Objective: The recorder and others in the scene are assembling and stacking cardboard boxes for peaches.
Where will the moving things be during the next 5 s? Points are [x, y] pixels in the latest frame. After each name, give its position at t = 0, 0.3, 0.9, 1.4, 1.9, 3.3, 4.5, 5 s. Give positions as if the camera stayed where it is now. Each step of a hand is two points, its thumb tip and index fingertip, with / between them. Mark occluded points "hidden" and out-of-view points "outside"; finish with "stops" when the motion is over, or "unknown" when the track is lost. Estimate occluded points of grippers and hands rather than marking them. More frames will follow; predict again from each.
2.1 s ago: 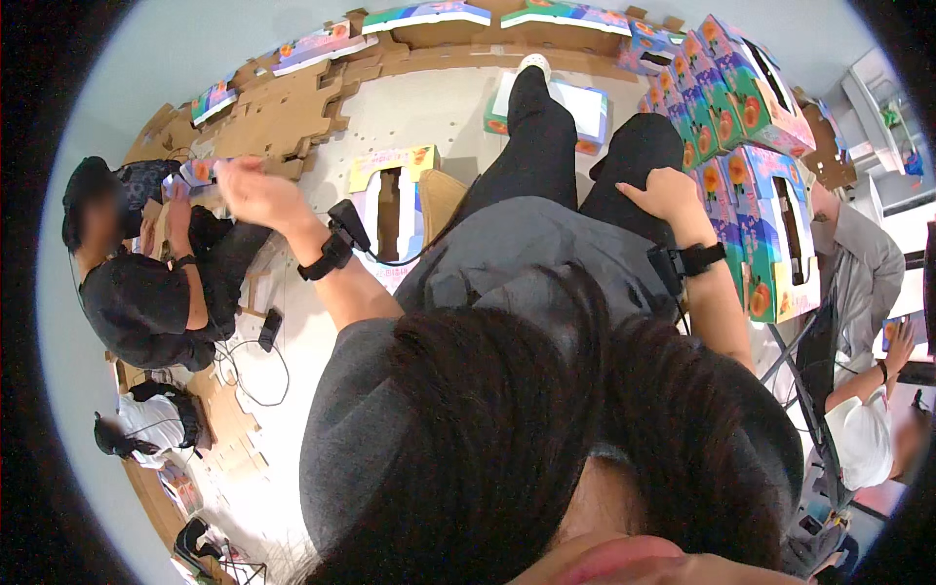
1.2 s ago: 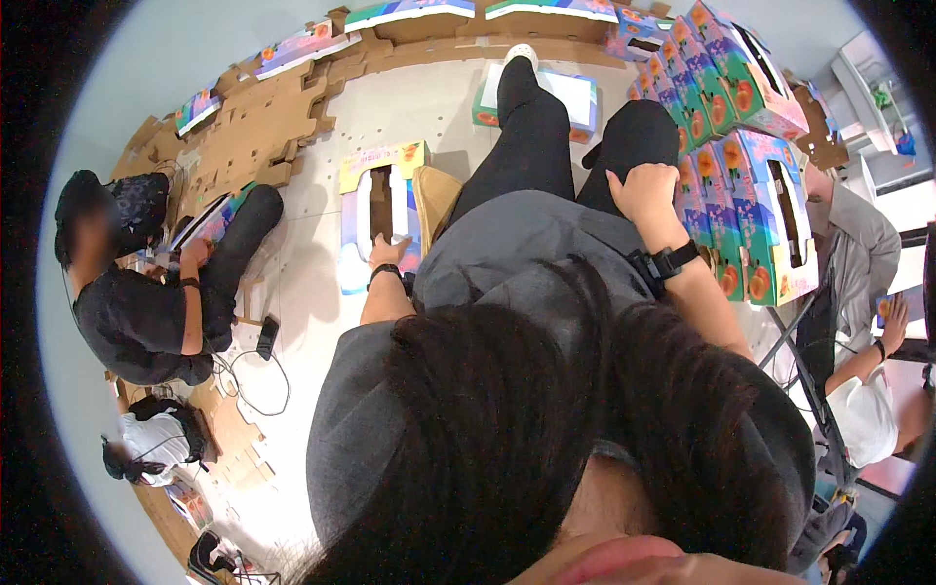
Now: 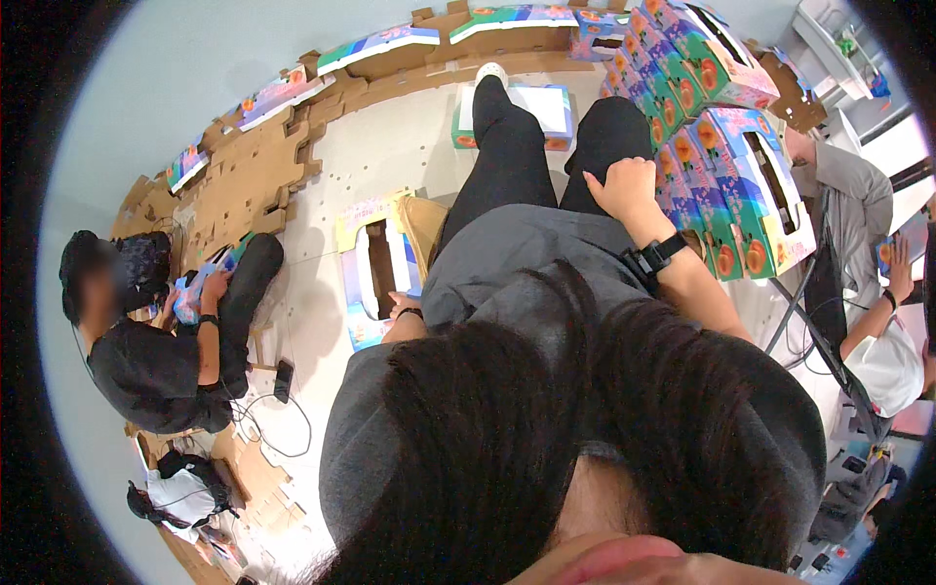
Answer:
colorful cardboard peach box: [380, 266] [362, 244] [320, 167] [432, 51] [558, 80] [555, 80] [568, 102] [567, 100]
left hand: [425, 295]/[393, 289] [398, 263]/[367, 267] [330, 181]/[316, 184] [473, 159]/[438, 108] [509, 191]/[521, 126] [522, 95]/[508, 103] [512, 164]/[528, 128] [516, 153]/[527, 123]
right hand: [586, 176]/[620, 177] [586, 177]/[620, 179] [588, 178]/[622, 179] [608, 183]/[633, 182] [643, 125]/[643, 105] [566, 104]/[594, 81] [614, 166]/[602, 126] [612, 147]/[595, 116]

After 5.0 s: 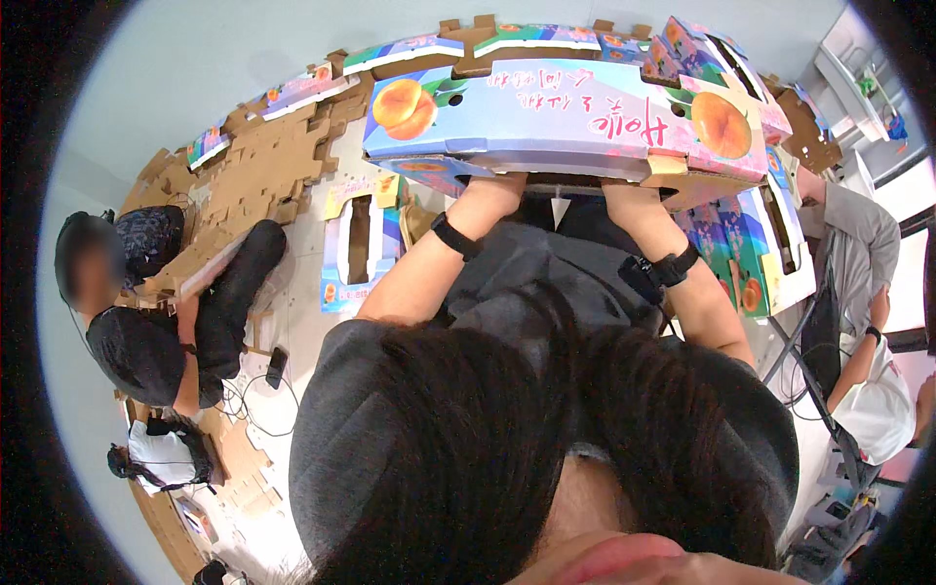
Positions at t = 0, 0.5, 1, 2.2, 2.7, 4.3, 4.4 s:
left hand: [516, 173]/[530, 144] [536, 225]/[544, 179] [537, 214]/[533, 171] [501, 180]/[507, 144] [502, 183]/[507, 159] [471, 218]/[457, 204] [470, 217]/[454, 203]
right hand: [611, 174]/[598, 142] [609, 173]/[600, 151] [607, 175]/[600, 155] [585, 170]/[590, 154] [610, 190]/[597, 174] [615, 190]/[607, 173] [615, 189]/[610, 174]

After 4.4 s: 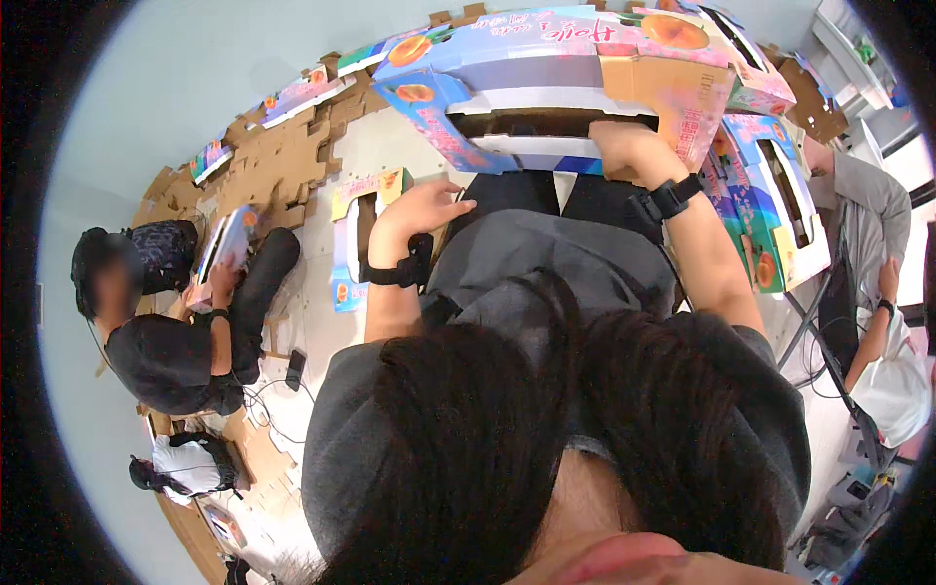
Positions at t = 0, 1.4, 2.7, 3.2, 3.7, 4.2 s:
colorful cardboard peach box: [556, 94] [613, 111] [776, 195] [789, 220] [771, 203] [771, 203]
left hand: [472, 207]/[457, 193] [619, 201]/[625, 139] [329, 143]/[342, 138] [354, 139]/[357, 147] [394, 202]/[381, 198] [404, 202]/[387, 198]
right hand: [619, 168]/[612, 154] [676, 206]/[666, 173] [779, 285]/[815, 241] [770, 257]/[803, 241] [713, 221]/[725, 204] [664, 243]/[672, 221]

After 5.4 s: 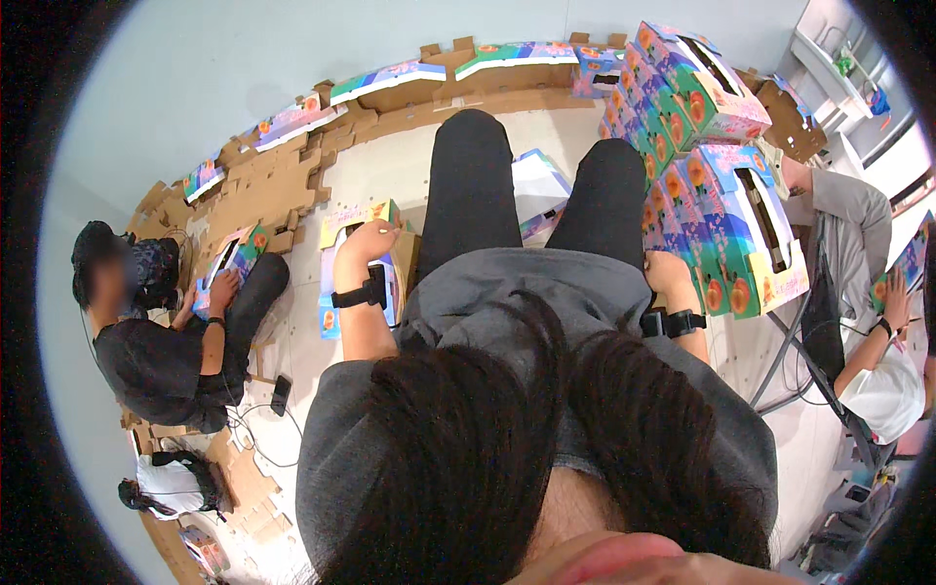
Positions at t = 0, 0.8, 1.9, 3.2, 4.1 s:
colorful cardboard peach box: [230, 266] [230, 266] [230, 266] [230, 266] [349, 262]
left hand: [400, 233]/[391, 230] [411, 218]/[405, 204] [402, 303]/[399, 306] [278, 245]/[285, 267] [397, 289]/[353, 273]

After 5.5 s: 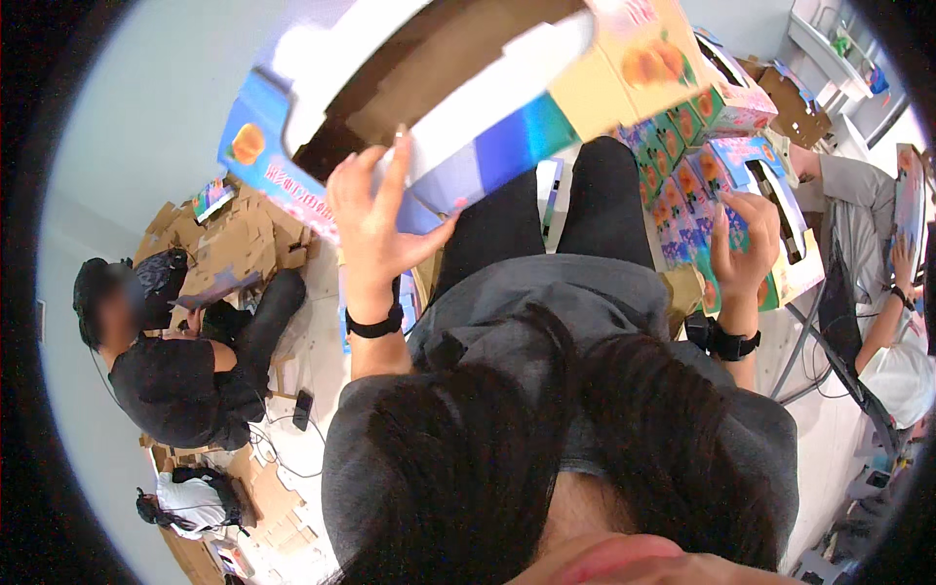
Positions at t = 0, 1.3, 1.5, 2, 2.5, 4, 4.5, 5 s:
colorful cardboard peach box: [453, 95] [544, 163] [546, 160] [547, 168] [556, 178] [549, 185] [551, 187] [548, 193]
left hand: [447, 203]/[407, 133] [543, 219]/[519, 201] [540, 215]/[519, 198] [544, 229]/[530, 217] [549, 240]/[538, 226] [496, 175]/[522, 148] [487, 190]/[525, 152] [484, 197]/[522, 153]
right hand: [720, 208]/[726, 196] [597, 221]/[611, 196] [599, 220]/[610, 194] [648, 152]/[674, 99] [669, 161]/[697, 113] [661, 189]/[707, 162] [662, 190]/[713, 166] [660, 192]/[715, 176]

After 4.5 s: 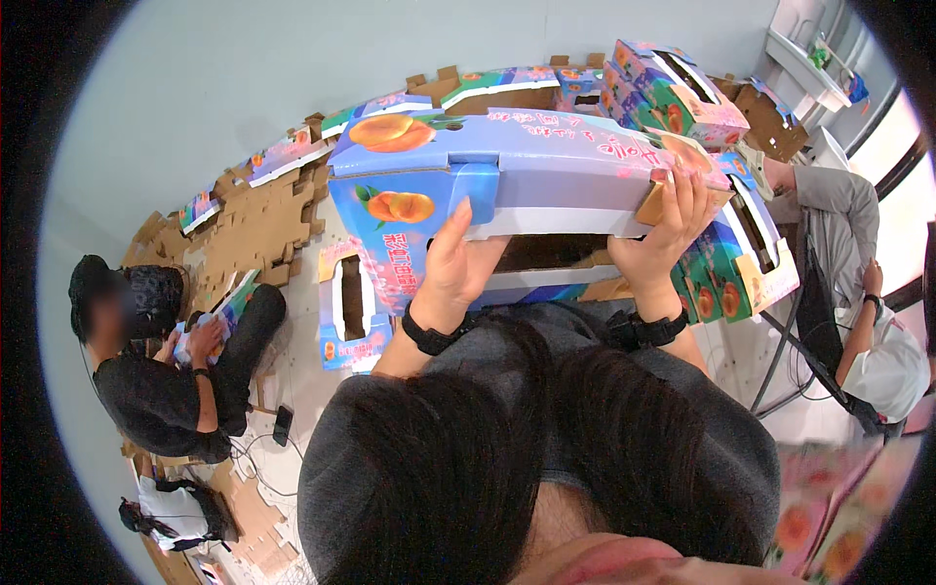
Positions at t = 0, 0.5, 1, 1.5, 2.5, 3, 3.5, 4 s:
left hand: [454, 205]/[491, 171] [451, 212]/[489, 172] [452, 206]/[486, 170] [449, 205]/[480, 167] [449, 206]/[477, 165] [451, 205]/[482, 167] [575, 322]/[599, 279] [536, 236]/[566, 208]
right hand: [623, 204]/[668, 177] [621, 206]/[670, 187] [620, 207]/[668, 181] [626, 210]/[667, 180] [614, 209]/[665, 181] [615, 206]/[666, 180] [619, 189]/[655, 146] [575, 274]/[571, 203]

